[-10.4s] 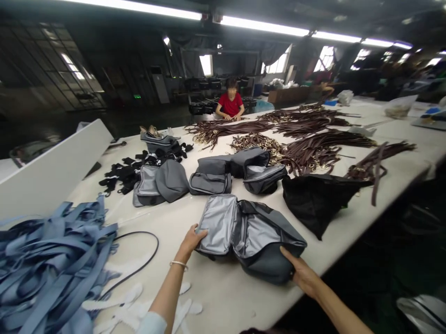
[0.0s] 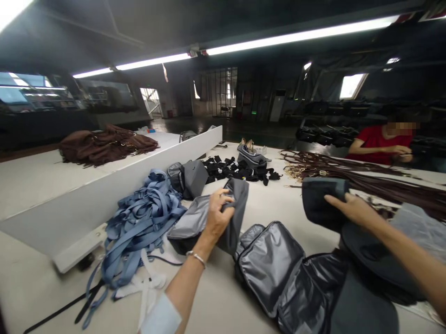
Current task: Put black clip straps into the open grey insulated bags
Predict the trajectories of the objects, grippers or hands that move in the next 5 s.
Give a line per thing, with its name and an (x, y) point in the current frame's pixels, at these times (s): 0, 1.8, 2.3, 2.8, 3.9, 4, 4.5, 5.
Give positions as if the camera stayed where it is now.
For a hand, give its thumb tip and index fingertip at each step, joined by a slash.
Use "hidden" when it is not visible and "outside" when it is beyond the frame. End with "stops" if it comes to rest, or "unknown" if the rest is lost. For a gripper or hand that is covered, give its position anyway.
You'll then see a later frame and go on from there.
grey insulated bag: (211, 218) (247, 223) stops
grey insulated bag: (352, 232) (305, 225) stops
black clip strap: hidden hidden hidden hidden (232, 174) (232, 177) (228, 209) (228, 209)
left hand: (231, 212)/(234, 208) outside (156, 311)/(157, 303) (175, 248)/(182, 240) (226, 226)/(226, 228) (226, 227)/(225, 225) (226, 228)/(225, 227) (231, 233)/(233, 233)

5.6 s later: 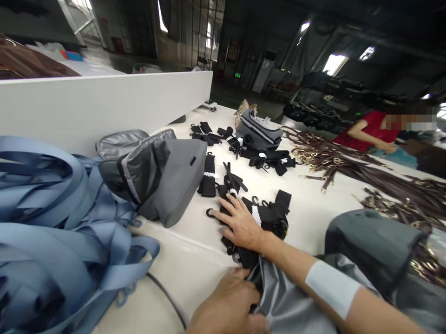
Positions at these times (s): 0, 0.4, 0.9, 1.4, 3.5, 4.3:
black clip strap: (254, 218) (253, 245) (261, 219) (265, 210) hidden outside
black clip strap: (268, 227) (279, 289) (279, 289) (279, 289) hidden hidden
black clip strap: (208, 175) (208, 175) (213, 169) (236, 206) (207, 286) (207, 286)
left hand: (271, 331)/(258, 323) (260, 284)/(257, 296) (222, 181)/(216, 175) (230, 228)/(236, 223) unknown
right hand: (224, 230)/(212, 214) (290, 263)/(278, 245) (286, 221)/(275, 209) (276, 221)/(279, 211) unknown

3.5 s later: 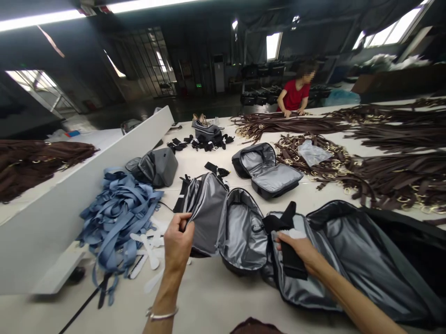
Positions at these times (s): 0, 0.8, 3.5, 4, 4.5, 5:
grey insulated bag: (224, 225) (214, 223) (196, 240) stops
grey insulated bag: (266, 171) (266, 171) (266, 171) (261, 173) (256, 176) (256, 176)
black clip strap: (289, 243) (226, 227) hidden hidden hidden hidden
black clip strap: (188, 164) (188, 164) (188, 164) (188, 164) (188, 164) (190, 188)
left hand: (190, 222)/(190, 217) (191, 227)/(197, 223) (243, 169)/(246, 168) (246, 189)/(245, 188) (217, 175)/(216, 174) (196, 187)/(193, 187)
right hand: (275, 232)/(278, 236) (228, 245)/(224, 225) unknown

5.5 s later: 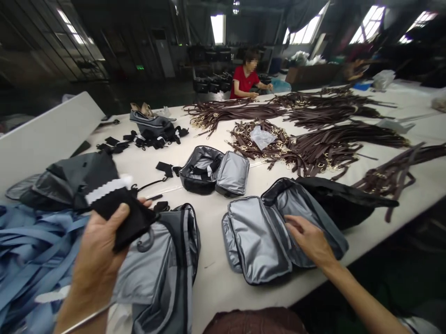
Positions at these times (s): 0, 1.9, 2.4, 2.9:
grey insulated bag: (282, 230) (173, 160) (83, 166) (83, 169)
left hand: (135, 199)/(133, 195) (150, 187)/(164, 156) (98, 161)/(96, 151) (84, 169)/(78, 158)

